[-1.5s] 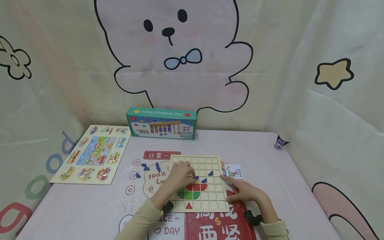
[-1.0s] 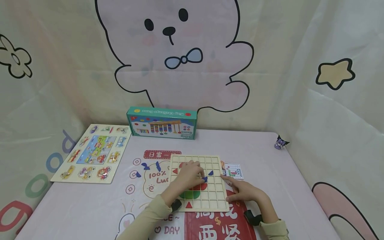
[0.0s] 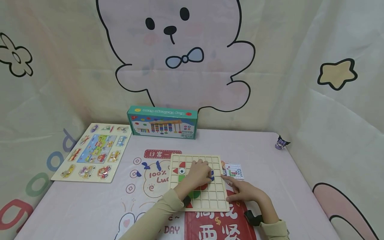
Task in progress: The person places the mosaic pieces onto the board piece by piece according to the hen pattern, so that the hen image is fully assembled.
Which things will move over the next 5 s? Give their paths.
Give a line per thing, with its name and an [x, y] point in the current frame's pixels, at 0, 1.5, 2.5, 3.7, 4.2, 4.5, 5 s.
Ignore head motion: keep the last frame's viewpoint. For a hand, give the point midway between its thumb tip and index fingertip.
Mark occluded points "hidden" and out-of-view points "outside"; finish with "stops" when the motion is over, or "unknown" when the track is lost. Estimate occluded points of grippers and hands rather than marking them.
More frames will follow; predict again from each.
blue half-round mosaic piece: [139, 174] [139, 174] hidden [139, 174] [139, 174] [143, 172] [152, 171]
left hand: [213, 181] [197, 176] [161, 173] [140, 175] [140, 177] [143, 176] [152, 174]

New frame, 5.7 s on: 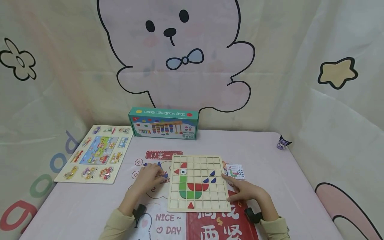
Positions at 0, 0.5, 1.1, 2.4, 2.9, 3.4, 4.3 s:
blue half-round mosaic piece: [165, 176] [176, 181] [192, 184] [214, 186] stops
left hand: [166, 179] [176, 184] [193, 186] [213, 189] [215, 190] [216, 191] [198, 180]

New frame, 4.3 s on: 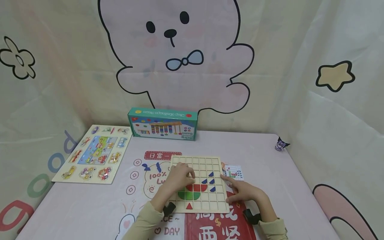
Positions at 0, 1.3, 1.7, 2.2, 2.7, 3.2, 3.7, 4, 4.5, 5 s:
blue half-round mosaic piece: [145, 165] [145, 165] [145, 165] [148, 163] [150, 162] [160, 164] [174, 168] [182, 171] [191, 173] [199, 173]
left hand: [197, 180] [147, 171] [145, 169] [150, 165] [152, 165] [163, 167] [176, 169] [183, 171] [193, 174] [202, 175]

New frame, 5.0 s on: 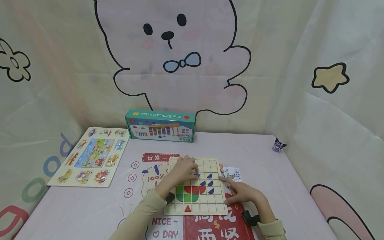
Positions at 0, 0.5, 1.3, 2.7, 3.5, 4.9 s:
blue half-round mosaic piece: [197, 175] [206, 176] [215, 174] stops
left hand: [200, 177] [210, 178] [218, 176] [216, 176] [198, 172] [154, 174]

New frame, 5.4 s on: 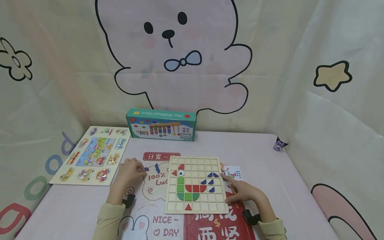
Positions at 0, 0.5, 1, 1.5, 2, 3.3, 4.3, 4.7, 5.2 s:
blue half-round mosaic piece: [146, 169] [146, 167] [147, 167] [149, 166] [157, 166] [189, 182] [209, 179] [216, 180] [218, 182]
left hand: [146, 174] [147, 169] [148, 169] [149, 168] [158, 169] [191, 183] [213, 182] [219, 181] [221, 184]

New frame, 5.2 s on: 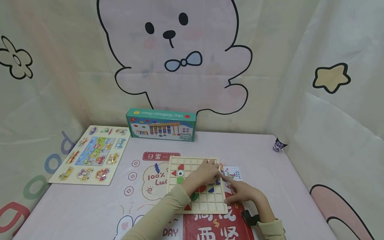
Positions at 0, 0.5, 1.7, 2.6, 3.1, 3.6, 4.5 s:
blue half-round mosaic piece: [156, 166] [156, 166] [156, 166] [155, 166] [155, 165] [155, 166] [167, 169]
left hand: [220, 184] [221, 184] [200, 176] [166, 169] [157, 167] [157, 167] [170, 170]

